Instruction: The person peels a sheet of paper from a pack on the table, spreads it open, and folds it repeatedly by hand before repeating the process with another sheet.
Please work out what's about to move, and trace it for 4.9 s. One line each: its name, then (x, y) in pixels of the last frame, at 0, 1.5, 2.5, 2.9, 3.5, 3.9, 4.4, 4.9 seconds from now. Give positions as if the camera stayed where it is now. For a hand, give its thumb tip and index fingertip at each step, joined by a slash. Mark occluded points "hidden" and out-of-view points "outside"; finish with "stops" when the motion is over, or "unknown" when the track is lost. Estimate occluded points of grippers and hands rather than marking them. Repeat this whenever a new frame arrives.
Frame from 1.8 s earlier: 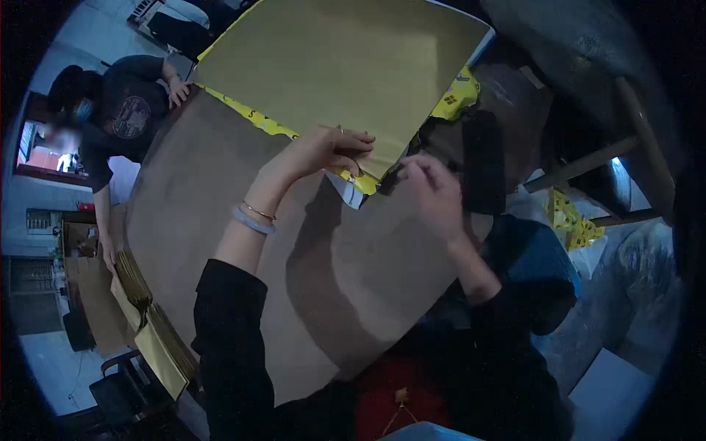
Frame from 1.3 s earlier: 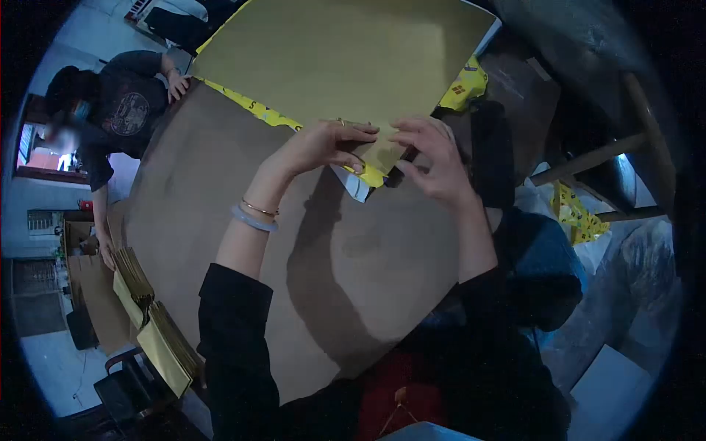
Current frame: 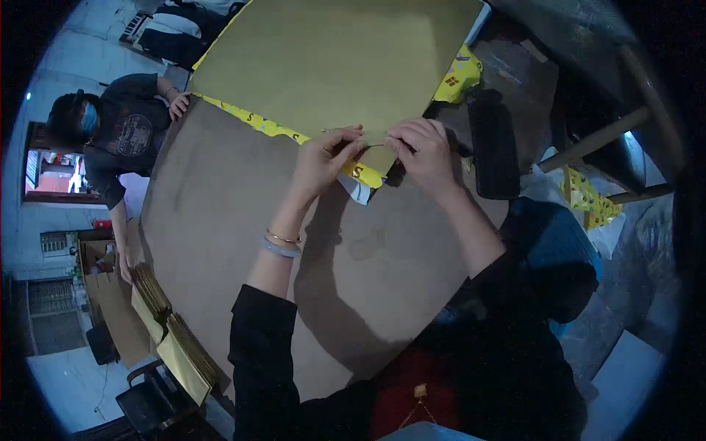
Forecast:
large gold paper sheet: (336, 66) (334, 65) (333, 64) (333, 63) (334, 54) (273, 23) (192, 212) (147, 407)
left hand: (359, 146)/(362, 136) (357, 148)/(357, 145) (356, 148)/(360, 143) (355, 138)/(353, 142) (352, 135)/(350, 135) (253, 93)/(259, 91) (207, 379)/(194, 371) outside
right hand: (388, 142)/(390, 132) (385, 142)/(385, 138) (377, 148)/(384, 137) (378, 152)/(375, 134) (378, 139)/(387, 127) (373, 145)/(370, 136) (424, 93)/(475, 68) outside

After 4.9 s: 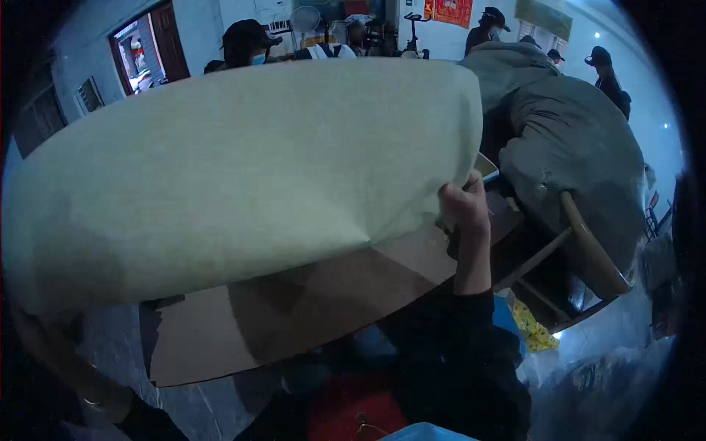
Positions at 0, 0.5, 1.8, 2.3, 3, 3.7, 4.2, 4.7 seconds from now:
large gold paper sheet: (254, 176) (252, 187) (281, 284) (284, 286) (275, 285) (273, 252) stops
left hand: (65, 302)/(59, 290) (54, 245)/(57, 224) (205, 300)/(191, 282) (201, 313)/(202, 303) (216, 338)/(222, 326) (206, 294)/(207, 299) (203, 294)/(205, 309) (202, 300)/(200, 313)
right hand: (446, 183)/(435, 172) (441, 37)/(416, 38) (367, 259)/(363, 256) (383, 254)/(377, 254) (392, 285)/(380, 286) (339, 210)/(342, 212) (353, 228)/(360, 219) (362, 237)/(361, 235)

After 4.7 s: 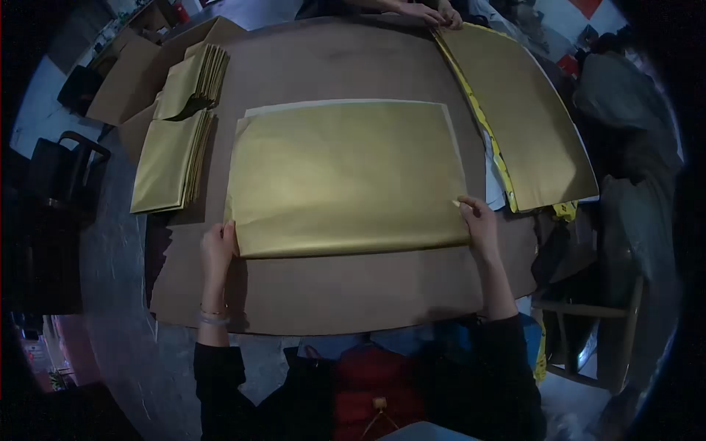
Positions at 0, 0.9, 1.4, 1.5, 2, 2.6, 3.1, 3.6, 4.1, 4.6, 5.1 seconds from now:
large gold paper sheet: (349, 179) (357, 201) (356, 200) (357, 200) (351, 198) (345, 198) (357, 199) (357, 198) (357, 198) (348, 196) (346, 197)
left hand: (231, 221)/(225, 236) (235, 248)/(229, 261) (234, 246)/(229, 261) (235, 246)/(229, 261) (239, 246)/(231, 258) (238, 245)/(231, 257) (238, 246)/(230, 255) (239, 244)/(230, 257) (240, 244)/(230, 259) (247, 242)/(256, 221) (281, 188)/(268, 168)
right hand: (462, 206)/(460, 200) (471, 227)/(472, 222) stops

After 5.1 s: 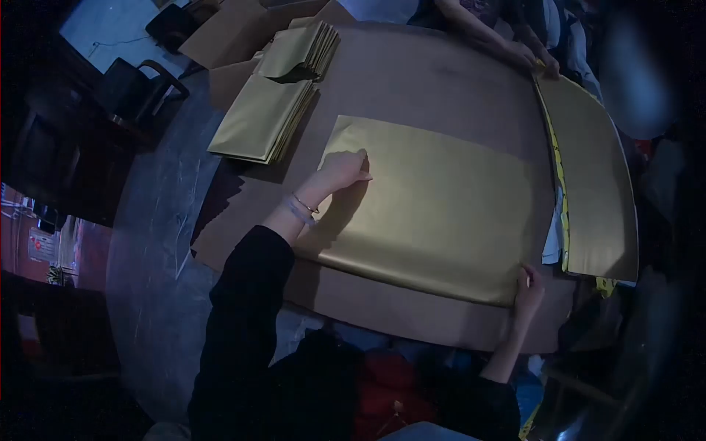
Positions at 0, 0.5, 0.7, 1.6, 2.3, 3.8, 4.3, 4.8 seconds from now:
large gold paper sheet: (426, 207) (428, 208) (427, 208) (438, 215) (435, 224) (432, 216) (417, 211) (417, 213)
left hand: (368, 178)/(360, 156) (366, 181)/(365, 127) (366, 182)/(363, 124) (362, 181)/(362, 126) (362, 181)/(361, 124) (366, 180)/(365, 132) (408, 221)/(408, 197) (480, 293)/(487, 266)
right hand: (524, 269)/(525, 265) (525, 270)/(524, 266) (524, 270)/(524, 267) (524, 272)/(527, 266) (523, 279)/(530, 274) (506, 265)/(519, 247) stops

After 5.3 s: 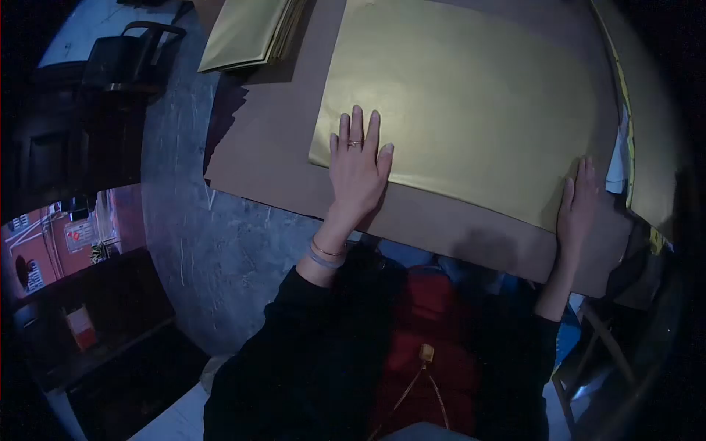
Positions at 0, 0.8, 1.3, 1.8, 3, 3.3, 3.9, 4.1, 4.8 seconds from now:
large gold paper sheet: (463, 105) (482, 114) (483, 125) (482, 126) (468, 113) (463, 113) (463, 112) (465, 109) (486, 107)
left hand: (390, 148)/(374, 115) (335, 139)/(312, 115) (332, 140)/(310, 114) unknown
right hand: (571, 179)/(583, 159) (425, 126)/(438, 101) (366, 154)/(376, 118) (587, 224)/(599, 207) unknown

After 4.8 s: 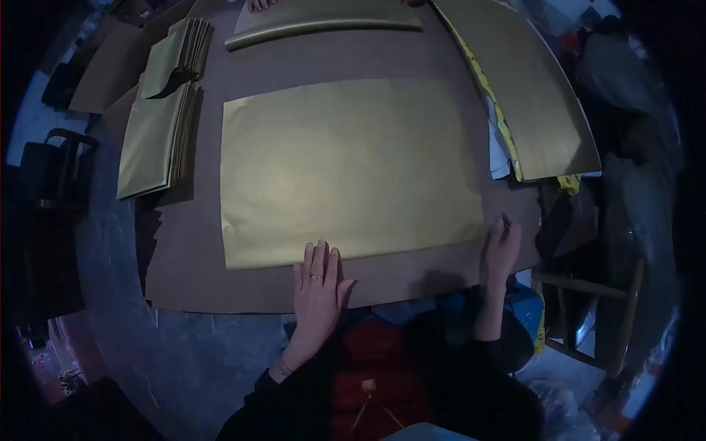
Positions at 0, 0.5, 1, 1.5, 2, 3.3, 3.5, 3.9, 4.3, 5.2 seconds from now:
large gold paper sheet: (353, 171) (341, 167) (333, 167) (330, 169) (257, 169) (284, 174) (269, 180) (273, 179) (270, 181) (267, 182)
left hand: (348, 281)/(331, 250) (367, 290)/(358, 253) (369, 290)/(359, 254) (371, 290)/(359, 254) (356, 285)/(352, 256) (367, 293)/(358, 266) (364, 285)/(361, 263) (371, 283)/(363, 257) (367, 295)/(361, 268) (363, 289)/(359, 265)
right hand: (498, 221)/(506, 212) (490, 223)/(491, 229) (494, 235)/(497, 220) (481, 219)/(473, 206) (244, 258)/(221, 241) unknown

